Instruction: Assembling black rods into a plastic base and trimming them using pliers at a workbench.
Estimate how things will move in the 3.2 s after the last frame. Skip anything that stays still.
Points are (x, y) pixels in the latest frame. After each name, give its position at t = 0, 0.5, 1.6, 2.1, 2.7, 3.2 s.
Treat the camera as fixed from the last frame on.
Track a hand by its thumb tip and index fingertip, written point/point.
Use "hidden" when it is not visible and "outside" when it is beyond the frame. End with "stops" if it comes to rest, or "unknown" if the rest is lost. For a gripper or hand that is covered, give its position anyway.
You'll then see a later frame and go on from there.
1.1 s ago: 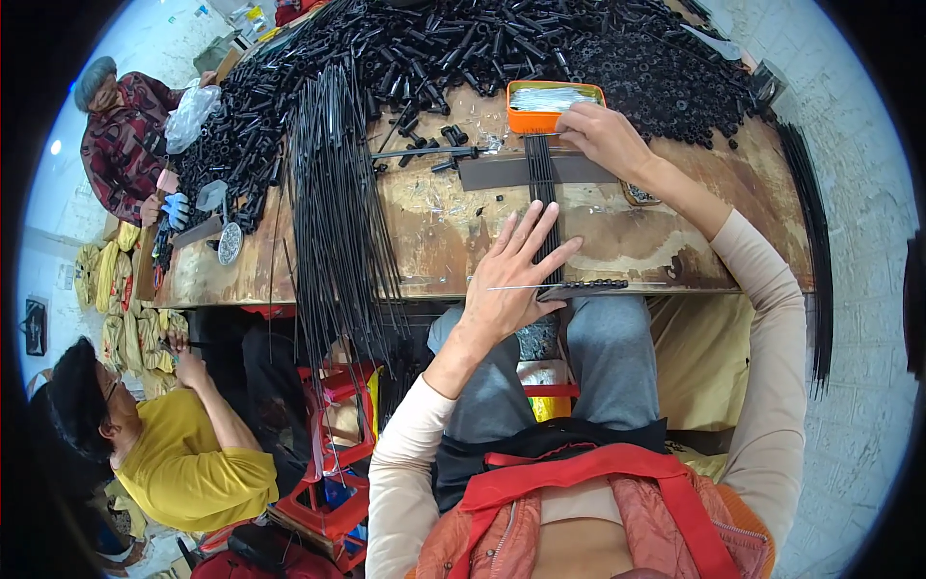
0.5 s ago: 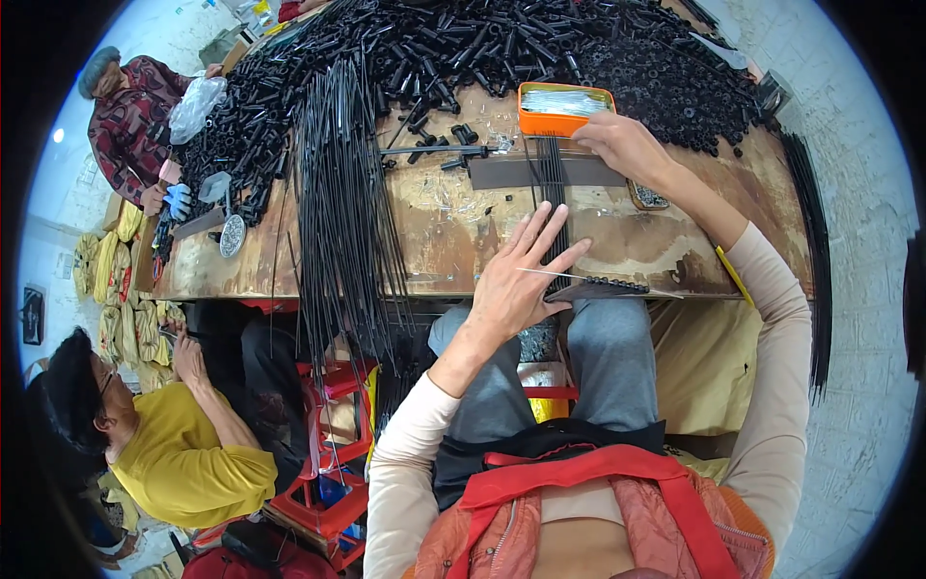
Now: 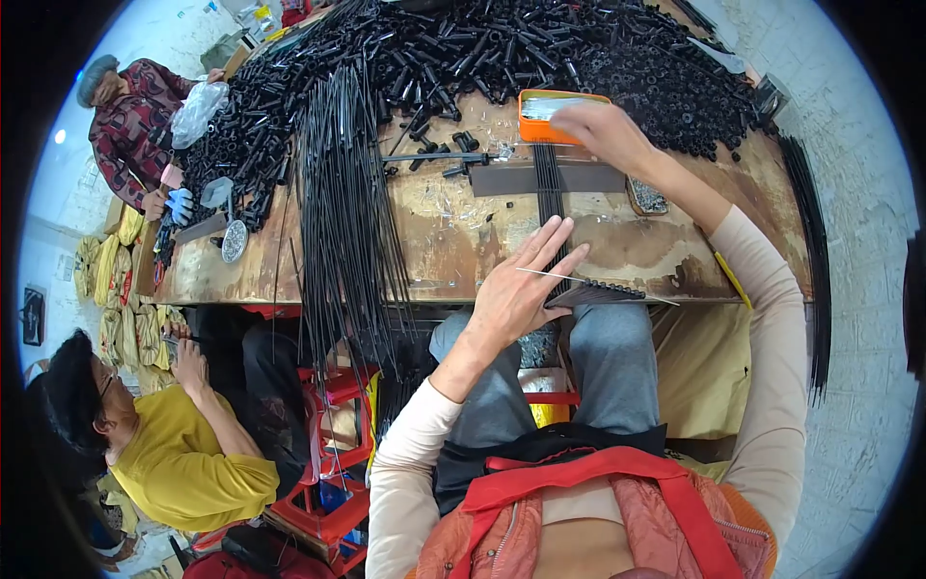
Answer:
bundle of black rods: (556, 261) (558, 280) (557, 303) (559, 303) (557, 305) (564, 288)
thin metal wire: hidden hidden (541, 163) (561, 160) (546, 163) hidden
left hand: (565, 314)/(594, 246) (541, 304)/(589, 268) (538, 304)/(588, 269) (536, 306)/(587, 269) (537, 306)/(590, 268) (565, 220)/(574, 203)
right hand: (568, 124)/(563, 116) (576, 110)/(566, 106) (578, 164)/(566, 157) (597, 158)/(593, 151) (576, 157)/(567, 146) (562, 351)/(541, 336)

